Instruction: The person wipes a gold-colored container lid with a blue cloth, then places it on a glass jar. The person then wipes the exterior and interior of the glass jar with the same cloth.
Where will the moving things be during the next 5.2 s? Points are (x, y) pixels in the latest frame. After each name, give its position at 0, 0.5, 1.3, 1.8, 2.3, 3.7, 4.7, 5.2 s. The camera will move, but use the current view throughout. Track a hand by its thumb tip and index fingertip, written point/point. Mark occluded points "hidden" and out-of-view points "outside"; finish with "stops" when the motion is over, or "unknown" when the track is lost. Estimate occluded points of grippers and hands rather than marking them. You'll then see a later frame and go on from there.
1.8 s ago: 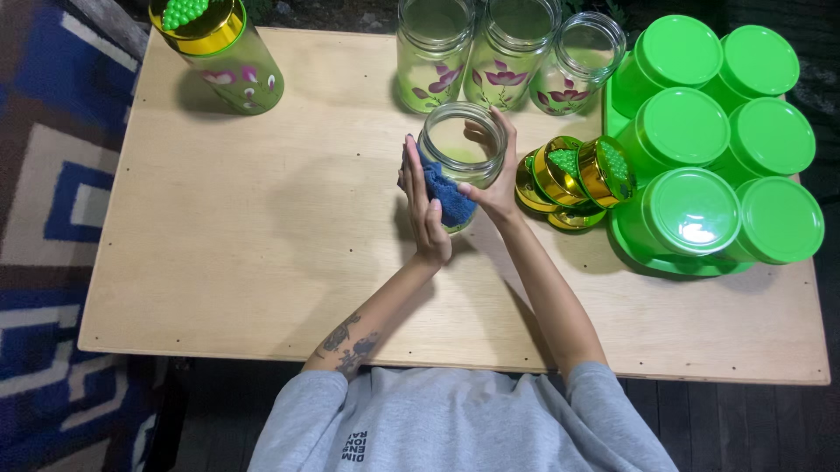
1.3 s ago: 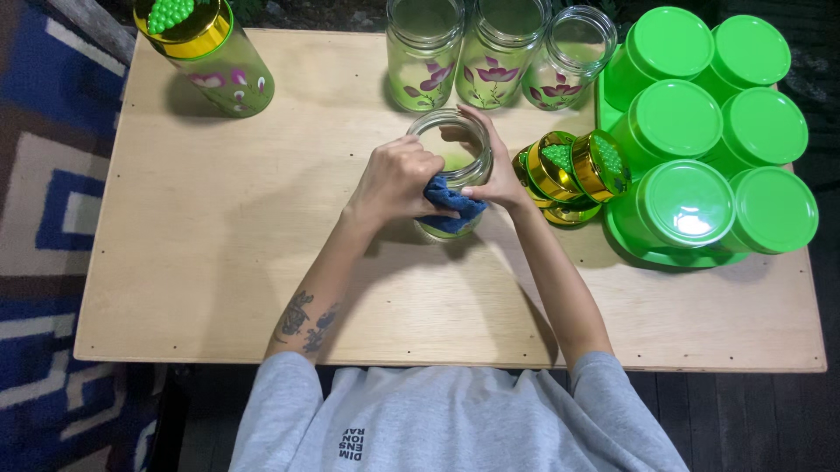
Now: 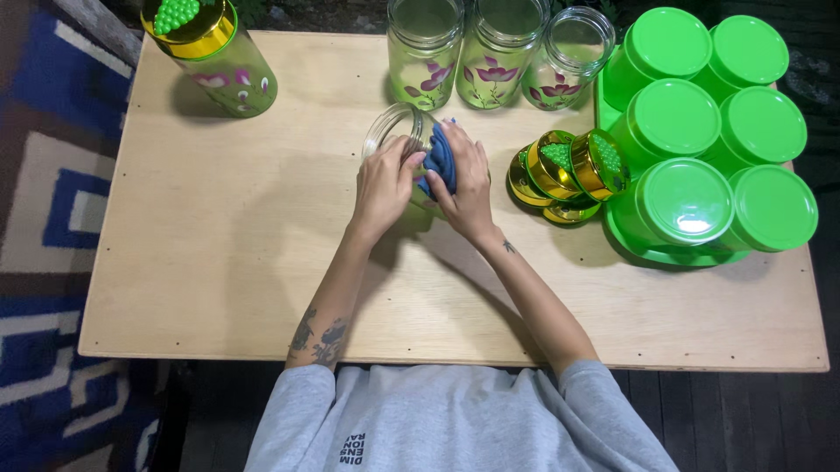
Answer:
green-tinted glass jar with flowers: (413, 160) (426, 163) (418, 177) (424, 182) (457, 190) (438, 167) (440, 153) (469, 143)
blue cloth: (440, 160) (449, 159) (443, 169) (455, 179) (447, 191) (452, 171) (490, 153) (483, 131)
left hand: (420, 151)/(413, 150) (424, 142)/(420, 136) (440, 139)/(418, 156) (453, 153)/(438, 164) (401, 124)/(389, 158) (412, 132)/(402, 164) (381, 128)/(388, 164) (407, 152)/(426, 167)
right hand: (429, 172)/(446, 131) (440, 190)/(441, 151) (447, 166)/(452, 132) (450, 190)/(465, 152) (459, 161)/(432, 158) (426, 216)/(443, 145) (481, 165)/(483, 130) (465, 159)/(465, 127)

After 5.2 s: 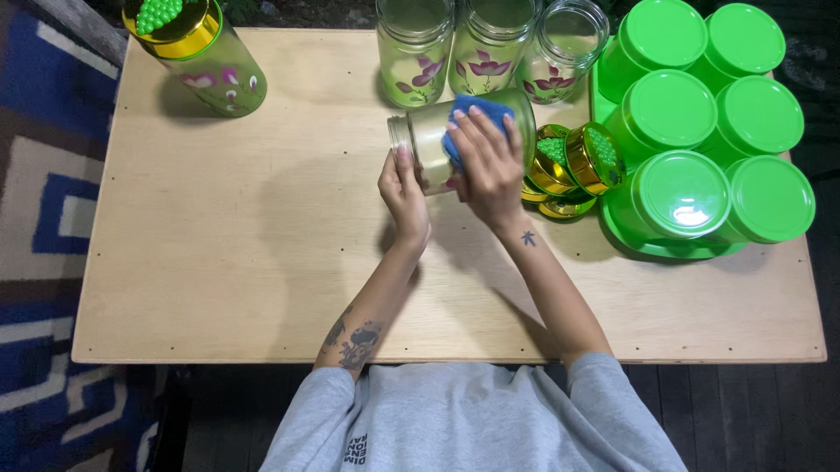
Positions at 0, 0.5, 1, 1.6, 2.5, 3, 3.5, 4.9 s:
green-tinted glass jar with flowers: (462, 139) (461, 144) (426, 136) (430, 146) (455, 161) (440, 180) (438, 183) (439, 195)
blue cloth: (475, 126) (468, 128) (499, 141) (508, 163) (443, 160) (455, 155) (468, 167) (484, 166)
left hand: (399, 149)/(419, 164) (401, 151)/(420, 169) (347, 146)/(372, 167) (345, 144)/(367, 170) (382, 139)/(390, 171) (406, 147)/(392, 182) (416, 156)/(404, 191) (462, 208)/(432, 218)
right hand: (458, 155)/(457, 122) (445, 151)/(448, 122) (507, 129)/(498, 110) (513, 170)/(509, 131) (429, 207)/(400, 175) (442, 179)/(444, 128) (459, 186)/(458, 138) (478, 132)/(451, 139)

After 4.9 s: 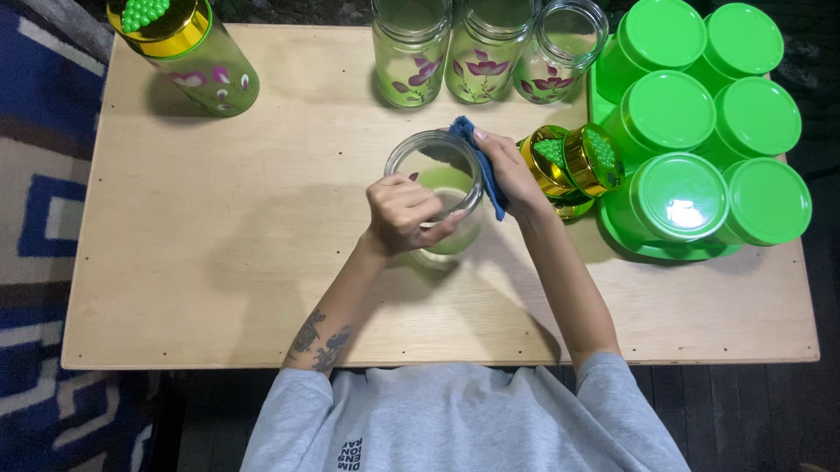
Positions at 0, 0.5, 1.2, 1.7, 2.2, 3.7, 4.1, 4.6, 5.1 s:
green-tinted glass jar with flowers: (437, 194) (440, 181) (445, 177) (441, 181) (444, 184) (441, 179) (439, 173) stops
blue cloth: (483, 164) (474, 150) (484, 137) (411, 156) (412, 155) (492, 183) (470, 143) (490, 179) (481, 200)
left hand: (461, 208)/(430, 218) (470, 211)/(440, 214) (469, 221)/(394, 147) (460, 230)/(375, 137) (462, 230)/(384, 135) (464, 223)/(408, 139) (464, 222)/(408, 139) (467, 224)/(399, 144) (455, 217)/(399, 145)
right hand: (477, 130)/(449, 137) (481, 128)/(449, 129) (490, 116)/(459, 114) (426, 162)/(402, 144) (427, 161)/(406, 147) (497, 182)/(494, 162) (472, 146)/(460, 139) (494, 187)/(499, 166) (483, 198)/(492, 177)

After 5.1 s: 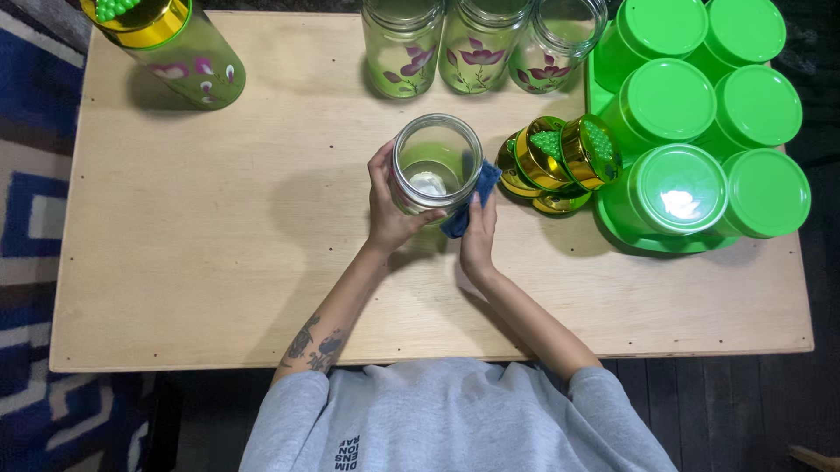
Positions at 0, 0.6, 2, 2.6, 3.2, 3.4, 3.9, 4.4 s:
green-tinted glass jar with flowers: (434, 167) (427, 156) (432, 164) (424, 153) (440, 160) (439, 161) (432, 161) (429, 165)
blue cloth: (475, 197) (463, 188) (465, 201) (468, 151) (486, 164) (488, 167) (484, 151) (480, 160)
left hand: (450, 216)/(392, 140) (442, 192)/(381, 138) (369, 148)/(378, 113) (384, 145)/(394, 118) (418, 171)/(395, 141) (423, 177)/(395, 147) (392, 127)/(414, 99) (397, 153)/(404, 120)
right hand: (477, 195)/(486, 173) (482, 159)/(464, 149) (484, 178)/(478, 159) (487, 138)/(474, 128) (491, 173)/(502, 149) (492, 174)/(494, 152) (495, 160)/(500, 139) (489, 162)/(489, 140)

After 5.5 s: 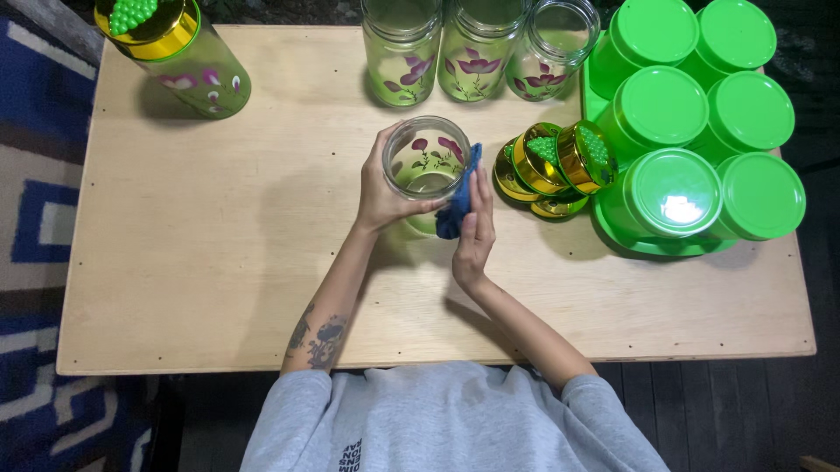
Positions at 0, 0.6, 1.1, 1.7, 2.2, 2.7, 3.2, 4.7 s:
green-tinted glass jar with flowers: (425, 170) (417, 152) (402, 144) (402, 147) (405, 142) (408, 153) (398, 153) (435, 178)
blue cloth: (459, 197) (447, 169) (468, 134) (477, 122) (460, 195) (479, 179) (468, 176) (472, 135)
left hand: (447, 197)/(410, 120) (417, 164)/(365, 127) (423, 175)/(353, 121) (409, 189)/(342, 118) (417, 179)/(343, 110) (329, 160)/(363, 141) (321, 169)/(352, 146) (460, 215)/(413, 133)
right hand: (472, 209)/(474, 168) (428, 195)/(438, 167) (470, 147)/(472, 115) (485, 117)/(466, 116) (484, 157)/(453, 150) (480, 198)/(487, 161) (469, 195)/(471, 164) (477, 117)/(445, 121)

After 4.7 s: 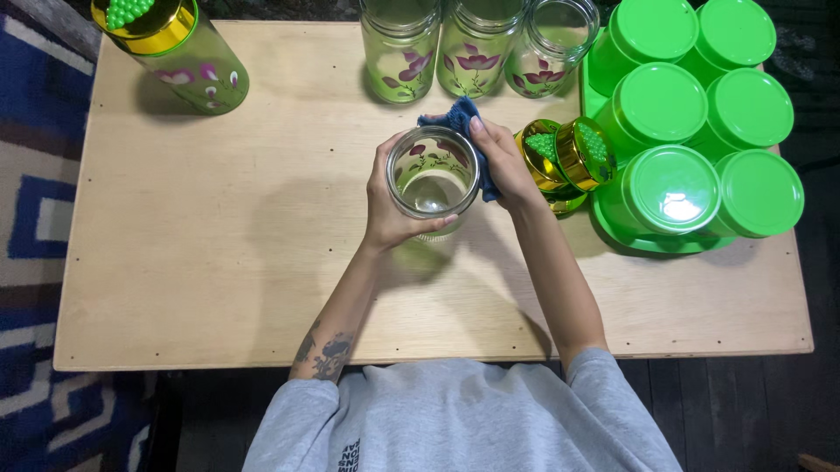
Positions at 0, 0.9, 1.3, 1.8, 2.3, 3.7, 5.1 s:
green-tinted glass jar with flowers: (432, 178) (429, 162) (433, 163) (434, 162) (426, 155) (475, 153) (455, 181)
blue cloth: (470, 135) (479, 159) (469, 193) (444, 206) (434, 200) (449, 144) (407, 150)
left hand: (457, 216)/(410, 133) (470, 191)/(392, 130) (471, 206)/(391, 132) (425, 204)/(390, 126) (420, 214)/(406, 203) (454, 159)/(431, 105) (423, 159)/(415, 130)
right hand: (475, 118)/(443, 121) (485, 162)/(472, 154) (463, 217)/(484, 174) (419, 240)/(458, 197) (434, 243)/(472, 192) (519, 154)/(484, 120) (486, 183)/(471, 136)

